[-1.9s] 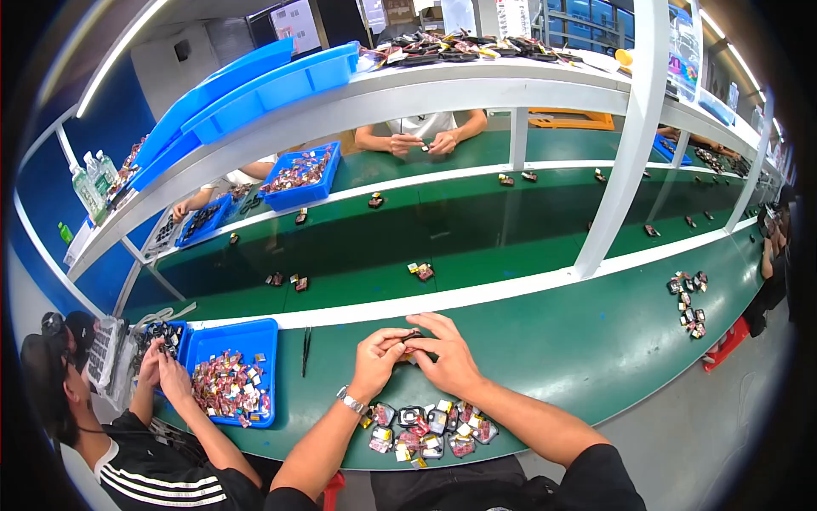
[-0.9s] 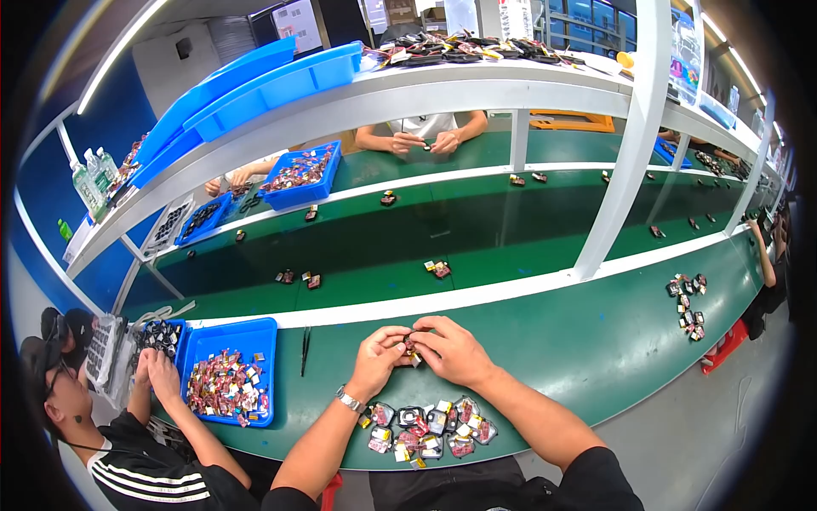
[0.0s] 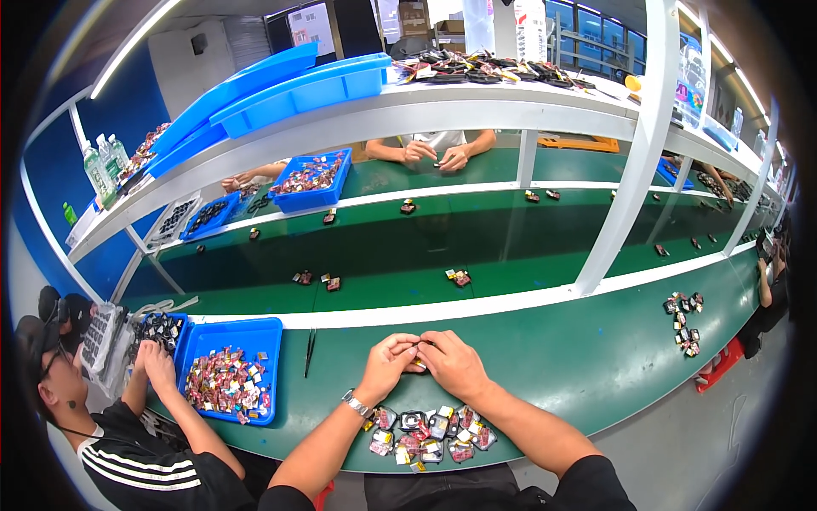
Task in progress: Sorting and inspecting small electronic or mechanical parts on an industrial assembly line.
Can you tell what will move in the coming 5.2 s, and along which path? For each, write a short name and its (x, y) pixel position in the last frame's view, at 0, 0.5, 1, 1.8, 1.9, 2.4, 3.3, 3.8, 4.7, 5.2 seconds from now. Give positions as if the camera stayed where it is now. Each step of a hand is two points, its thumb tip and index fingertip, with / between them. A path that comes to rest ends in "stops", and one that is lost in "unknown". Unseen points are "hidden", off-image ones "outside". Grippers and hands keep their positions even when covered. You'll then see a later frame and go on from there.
black casing with red circuit board and battery: (419, 356) (428, 328) (496, 287) stops
black casing with red circuit board and battery: (460, 277) (460, 277) (464, 280) (380, 344) (388, 348) (389, 355) (398, 352) (405, 352) stops
left hand: (415, 349)/(419, 340) (398, 336)/(399, 326) (396, 334)/(401, 329) (398, 331)/(409, 325) (402, 336)/(412, 328) (407, 340)/(412, 324) (411, 346)/(416, 329) (411, 349)/(417, 333) (407, 344)/(414, 332) (404, 343)/(411, 332)
right hand: (423, 356)/(424, 347) (455, 306)/(452, 306) (473, 279)/(488, 264) (414, 341)/(418, 321) (412, 340)/(419, 326) (419, 340)/(417, 332) (427, 349)/(424, 341) (426, 355)/(423, 348) (418, 351)/(416, 345) (415, 352)/(411, 345)

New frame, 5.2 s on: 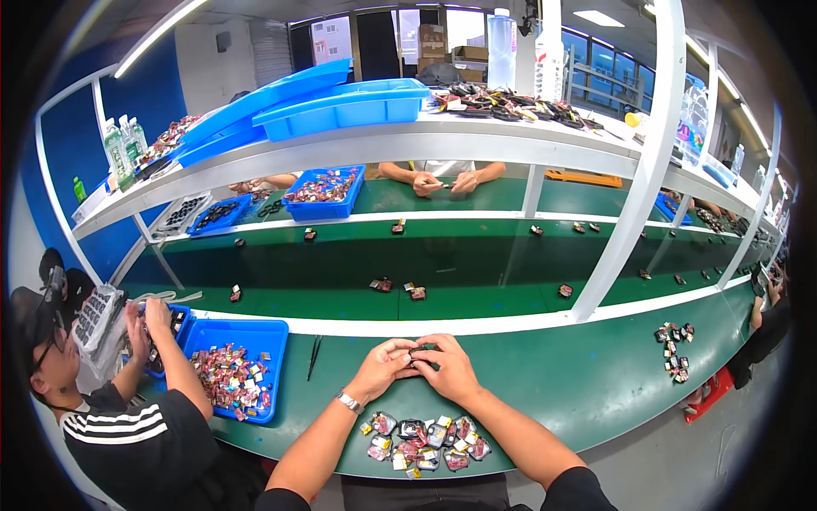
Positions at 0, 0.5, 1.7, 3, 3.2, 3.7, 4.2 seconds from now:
black casing with red circuit board and battery: (414, 355) (412, 354) (411, 352) (501, 296) stops
black casing with red circuit board and battery: (416, 293) (416, 293) (416, 293) (416, 293) (433, 297) (392, 359) (395, 353)
left hand: (409, 355)/(415, 346) (410, 356)/(415, 347) (410, 353)/(415, 342) (414, 348)/(417, 340) (411, 351)/(415, 343) (401, 340)/(414, 339) (409, 352)/(417, 340)
right hand: (418, 365)/(415, 357) (419, 362)/(414, 354) (421, 358)/(421, 350) (508, 287)/(518, 281) (461, 292)/(485, 281) (433, 356)/(427, 324) (419, 355)/(419, 343)

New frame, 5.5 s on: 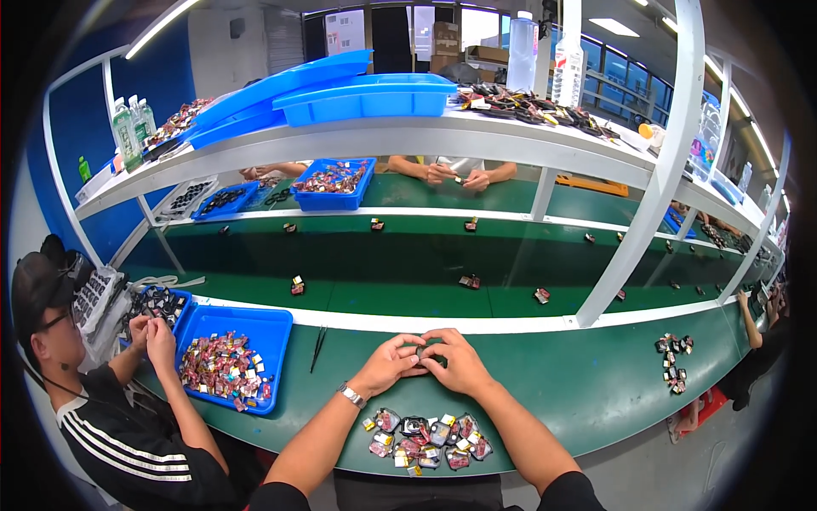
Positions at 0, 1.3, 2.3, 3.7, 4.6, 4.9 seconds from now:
black casing with red circuit board and battery: (420, 354) (433, 346) (437, 341) (439, 340) (436, 345) (444, 346)

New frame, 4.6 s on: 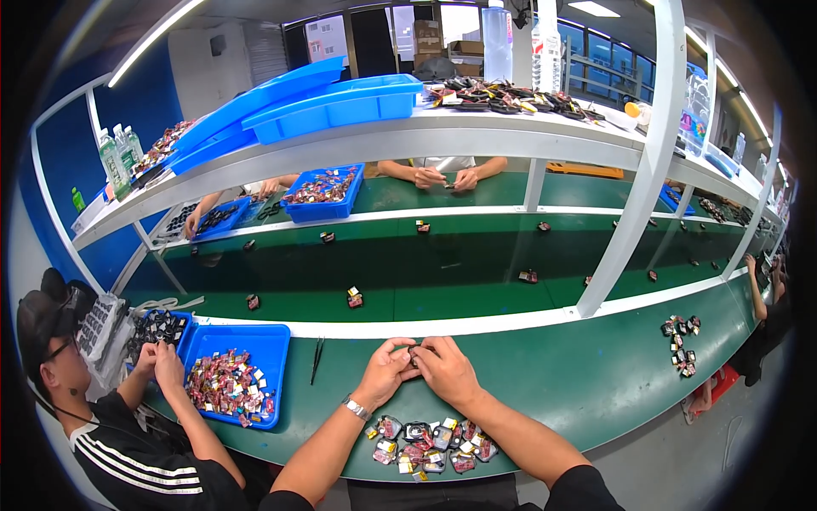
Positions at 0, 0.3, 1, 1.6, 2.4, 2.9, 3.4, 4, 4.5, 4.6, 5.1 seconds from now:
black casing with red circuit board and battery: (412, 356) (421, 356) (468, 296) (529, 297) stops
black casing with red circuit board and battery: (527, 276) (527, 276) (527, 276) (543, 272) (390, 371) (402, 367) (404, 368) (418, 363) (418, 363) (418, 361) (429, 353)
right hand: (419, 359)/(417, 352) (418, 361)/(416, 353) (454, 303)/(460, 292) (540, 277)/(556, 268) (423, 364)/(417, 352) (426, 366)/(422, 358) (423, 366)/(421, 360) (419, 363)/(417, 356) stops

